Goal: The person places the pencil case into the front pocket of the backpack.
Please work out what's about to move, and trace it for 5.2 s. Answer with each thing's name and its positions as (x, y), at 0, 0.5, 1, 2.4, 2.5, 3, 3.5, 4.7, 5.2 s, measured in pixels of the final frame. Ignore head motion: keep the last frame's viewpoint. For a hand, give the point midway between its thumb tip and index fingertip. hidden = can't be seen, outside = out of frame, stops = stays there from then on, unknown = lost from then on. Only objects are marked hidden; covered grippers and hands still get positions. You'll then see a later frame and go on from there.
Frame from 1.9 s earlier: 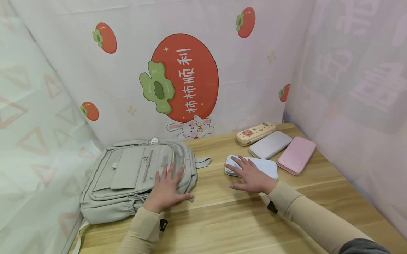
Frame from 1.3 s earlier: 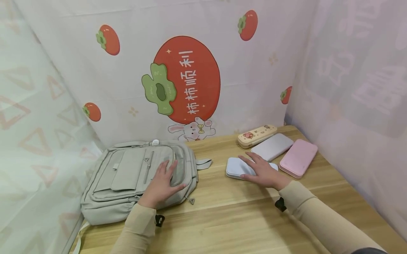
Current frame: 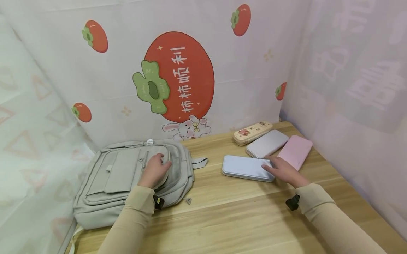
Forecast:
grey backpack: (133, 183) (133, 183) (133, 184) (142, 186) stops
light blue pencil case: (249, 168) (248, 167) (248, 168) (245, 168) (245, 167) (245, 164) (246, 162) (235, 156) (233, 155)
left hand: (166, 159) (166, 164) (166, 167) (164, 166) (162, 166) (149, 164) (135, 166) (132, 167) (132, 167)
right hand: (265, 163) (266, 166) (268, 169) (268, 164) (269, 162) (271, 159) (270, 156) (260, 150) (257, 149)

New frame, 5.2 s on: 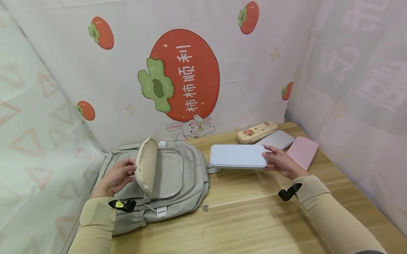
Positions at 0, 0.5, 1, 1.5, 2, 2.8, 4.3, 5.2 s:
light blue pencil case: (238, 156) (235, 157) (229, 156) (225, 156) (221, 157) (213, 158) (192, 168) (178, 175)
right hand: (263, 150) (260, 150) (253, 150) (250, 148) (245, 150) (238, 151) (214, 157) (200, 164)

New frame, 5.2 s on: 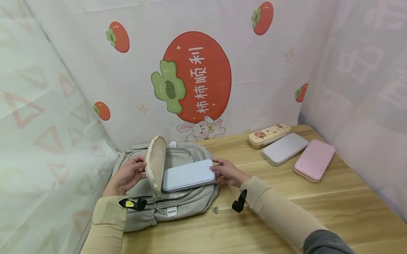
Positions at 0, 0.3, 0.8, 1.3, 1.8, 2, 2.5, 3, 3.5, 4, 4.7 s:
light blue pencil case: (189, 176) (186, 176) (180, 176) (176, 178) (172, 179) stops
right hand: (211, 165) (207, 166) (201, 166) (195, 168) (189, 171) (188, 171) (186, 172) (187, 173) (197, 169) (221, 163) (244, 156)

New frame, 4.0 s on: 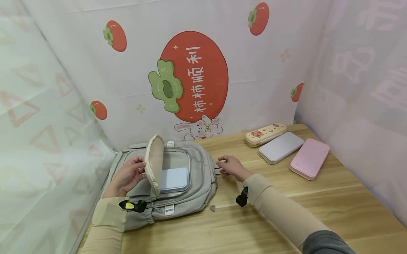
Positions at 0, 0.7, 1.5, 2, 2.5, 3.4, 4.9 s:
pink pencil case: (310, 158) (310, 158) (310, 158) (310, 158) (310, 158) (305, 158) (290, 166)
right hand: (218, 162) (241, 155) (277, 153) (297, 155) (318, 160) (314, 166) (309, 163)

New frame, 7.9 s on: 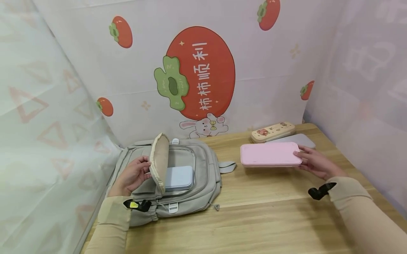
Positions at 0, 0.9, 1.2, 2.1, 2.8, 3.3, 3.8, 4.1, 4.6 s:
pink pencil case: (271, 155) (251, 148) (244, 147) (225, 145) (213, 148) (207, 150) (203, 155) (198, 157) (189, 159)
right hand: (298, 149) (276, 142) (269, 141) (249, 139) (236, 141) (229, 143) (224, 147) (218, 150) (210, 152)

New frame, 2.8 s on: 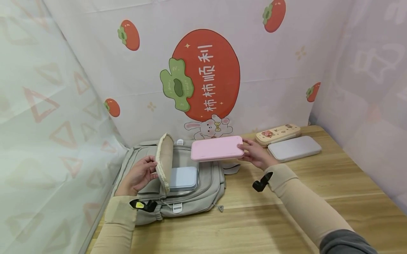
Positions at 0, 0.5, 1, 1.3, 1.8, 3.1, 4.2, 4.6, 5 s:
pink pencil case: (218, 149) (211, 151) (207, 156) (203, 157) (194, 160) (186, 161) stops
right hand: (240, 142) (233, 144) (228, 149) (223, 151) (214, 153) (203, 157) (197, 162) (211, 156) (223, 153)

